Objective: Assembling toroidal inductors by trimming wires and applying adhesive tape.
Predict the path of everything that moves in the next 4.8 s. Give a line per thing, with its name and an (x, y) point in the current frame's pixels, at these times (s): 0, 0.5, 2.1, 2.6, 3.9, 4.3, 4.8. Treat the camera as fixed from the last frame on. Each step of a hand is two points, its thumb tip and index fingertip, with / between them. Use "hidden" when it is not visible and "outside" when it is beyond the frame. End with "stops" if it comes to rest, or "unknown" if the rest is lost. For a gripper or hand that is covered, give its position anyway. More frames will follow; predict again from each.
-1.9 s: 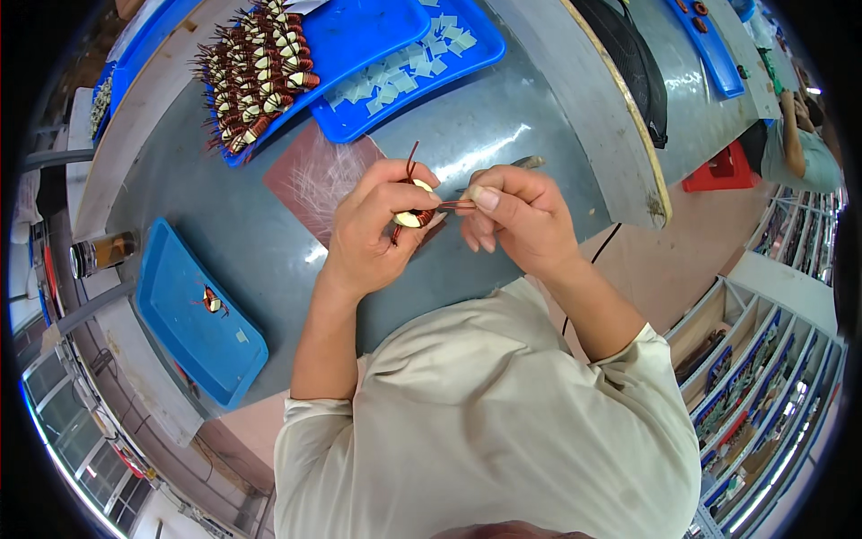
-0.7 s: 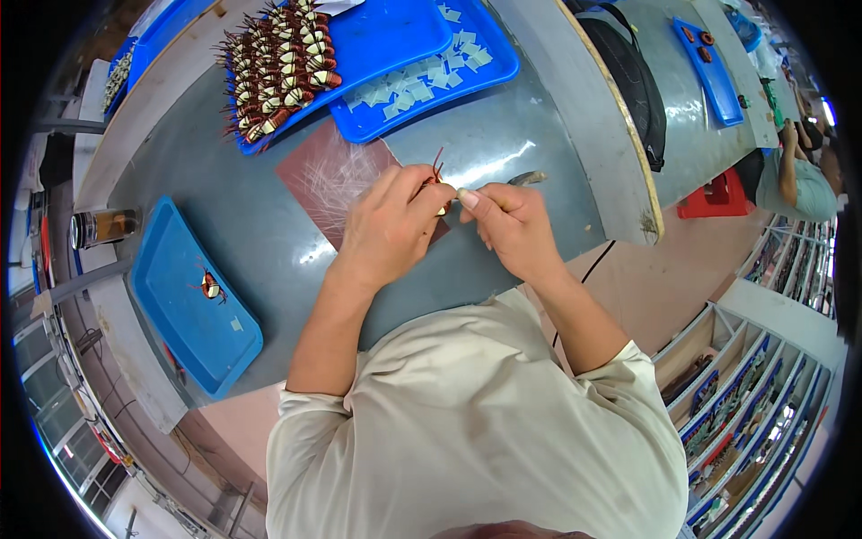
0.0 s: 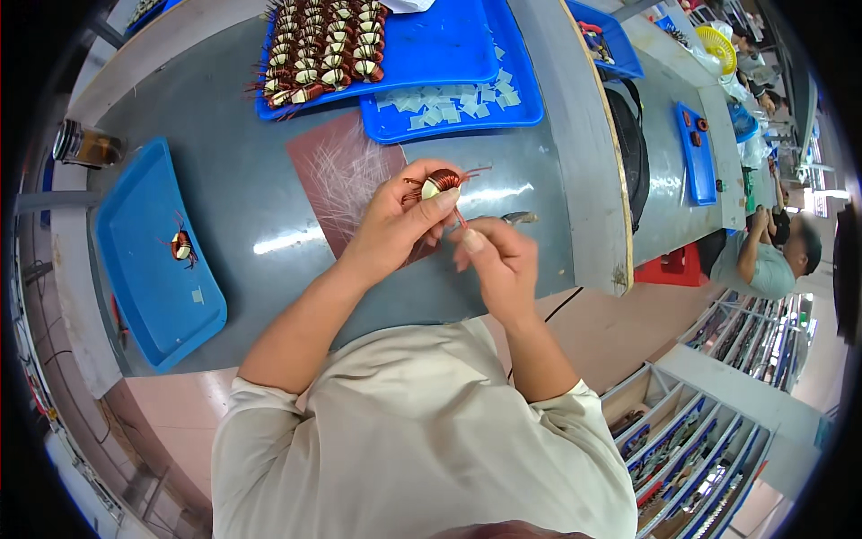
copper-wound toroidal inductor: (439, 189) (445, 216) (428, 224) (428, 234) (445, 239) (442, 228) (430, 235)
left hand: (449, 190)/(460, 181) (446, 177)/(459, 209) (450, 184)/(443, 224) (457, 197)/(446, 236) (457, 219)/(454, 238) (449, 209)/(452, 228) (448, 198)/(453, 231)
right hand: (462, 235)/(455, 240) (467, 228)/(470, 208) (446, 246)/(445, 232) (451, 255)/(446, 253) (452, 258)/(454, 274) (444, 250)/(450, 252) (454, 227)/(453, 240)

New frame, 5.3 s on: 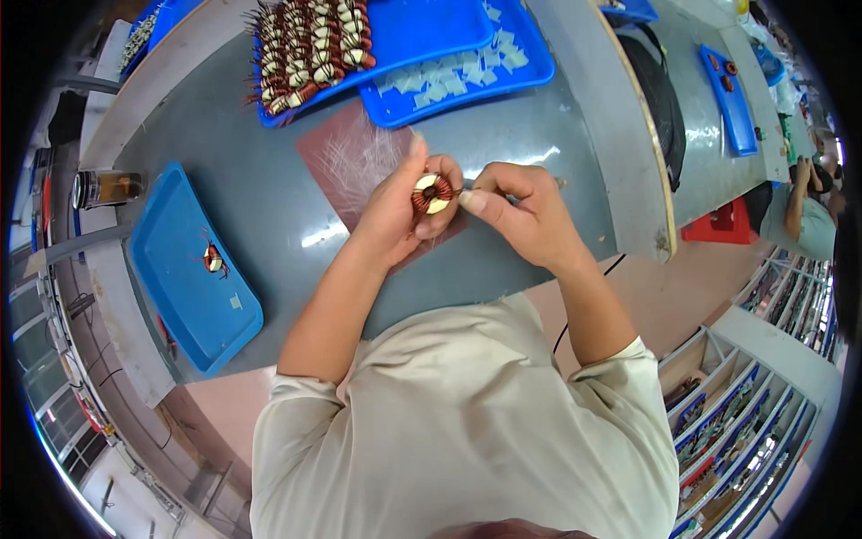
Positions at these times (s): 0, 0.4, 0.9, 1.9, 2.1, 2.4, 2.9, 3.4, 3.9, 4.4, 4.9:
copper-wound toroidal inductor: (432, 194) (397, 172) (353, 151) (442, 202) (443, 257) (432, 320) (408, 295) (407, 294) (405, 292) (403, 291) (384, 282)
small pale green insulating spacer: hidden hidden hidden (468, 167) (472, 254) (456, 310) (470, 262) (414, 222) (420, 244) (425, 265) (415, 262)
left hand: (412, 135)/(454, 188) (369, 115)/(417, 165) (317, 104)/(371, 136) (460, 166)/(461, 181) (470, 259)/(464, 266) (453, 319)/(447, 309) (428, 289)/(424, 270) (404, 296)/(408, 252) (413, 299)/(410, 256) (402, 274)/(409, 260) (404, 273)/(405, 264)
right hand: (467, 196)/(477, 206) (474, 92)/(478, 88) (445, 92)/(460, 84) (482, 174)/(468, 168) (482, 248)/(474, 248) (465, 294)/(467, 301) (469, 259)/(470, 266) (418, 225)/(425, 221) (434, 247)/(428, 241) (428, 248)/(430, 270) (428, 264)/(426, 256)

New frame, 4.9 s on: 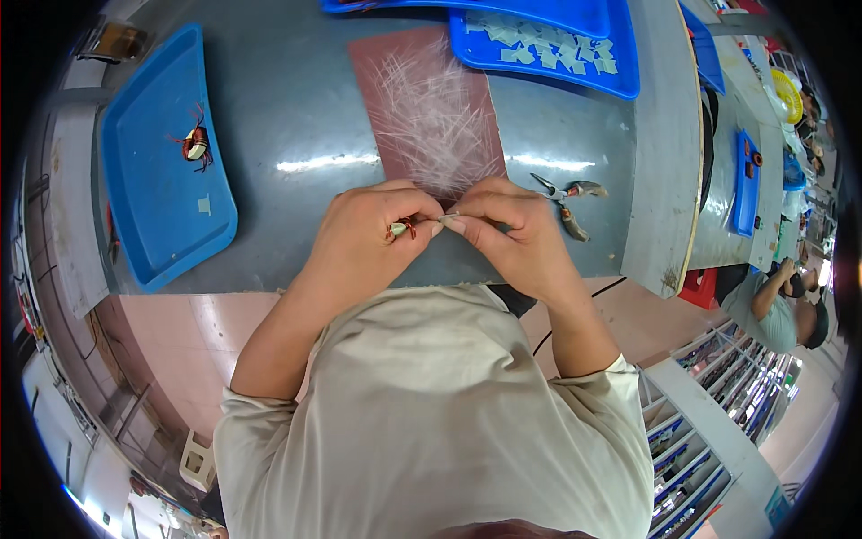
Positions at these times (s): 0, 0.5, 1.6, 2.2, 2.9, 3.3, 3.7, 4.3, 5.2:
copper-wound toroidal inductor: (401, 229) (406, 259) (441, 32) outside outside outside outside outside outside
small pale green insulating spacer: (444, 218) (461, 177) (581, 69) outside outside outside outside outside (495, 1)
left hand: (428, 227)/(432, 217) (396, 247)/(417, 218) outside outside outside outside outside outside outside
right hand: (458, 225)/(458, 215) (466, 177)/(472, 177) (592, 88)/(590, 78) outside (485, 2)/outside (479, 18)/outside outside outside (508, 12)/(507, 8)

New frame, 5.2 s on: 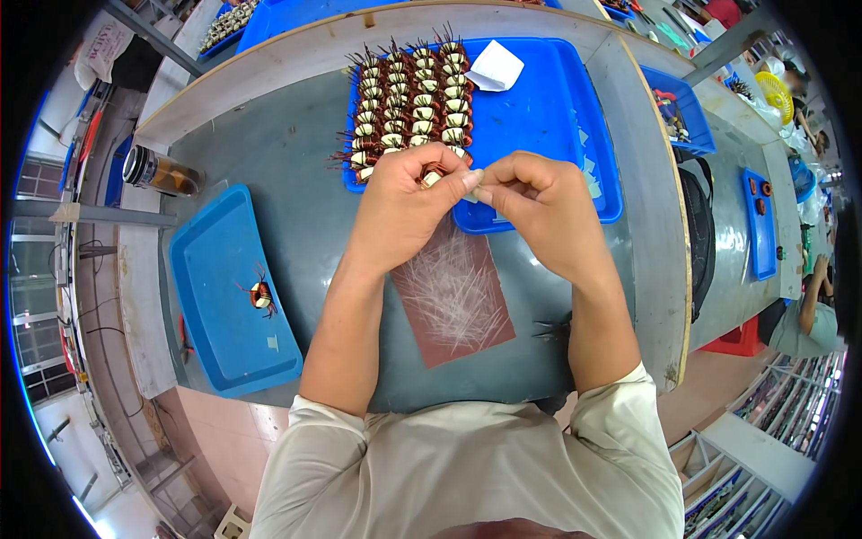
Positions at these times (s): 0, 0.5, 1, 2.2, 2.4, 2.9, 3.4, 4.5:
copper-wound toroidal inductor: (432, 177) (434, 180) (440, 185) (447, 165) (459, 155) (466, 156) (462, 156) (416, 136)
small pale green insulating spacer: (473, 185) (441, 180) (445, 184) (465, 164) (468, 161) (474, 161) hidden hidden
left hand: (475, 174)/(468, 179) (407, 134)/(442, 145) (422, 135)/(455, 152) (426, 139)/(418, 116) (475, 165)/(438, 103) (481, 169)/(477, 120) (466, 156)/(474, 129) (415, 131)/(421, 103)
right hand: (485, 192)/(485, 185) (456, 188)/(461, 182) (458, 193)/(461, 184) (457, 197)/(466, 198) (475, 180)/(488, 181) (483, 176)/(491, 177) (476, 177)/(481, 173) (467, 176)/(472, 147)

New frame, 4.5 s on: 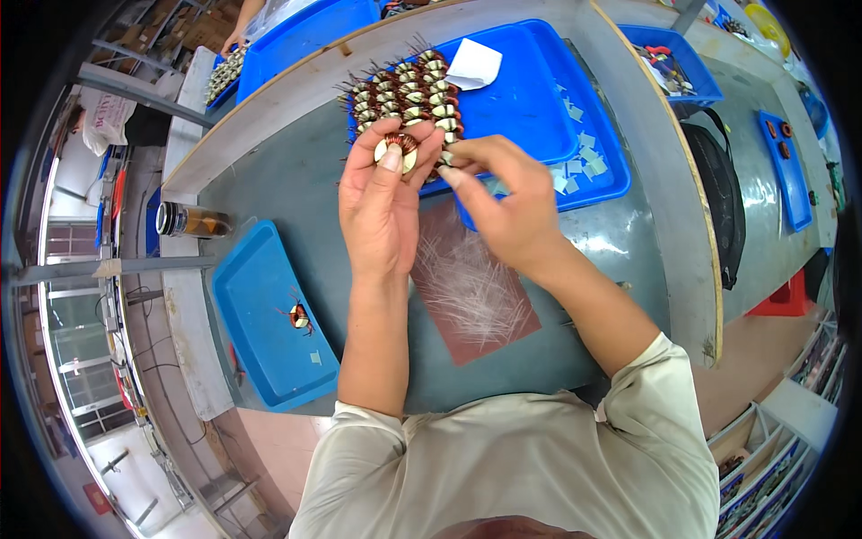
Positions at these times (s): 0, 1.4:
copper-wound toroidal inductor: (396, 152) (432, 160)
left hand: (392, 148)/(395, 120) (432, 161)/(432, 130)
right hand: (455, 178)/(453, 149) (458, 170)/(443, 175)

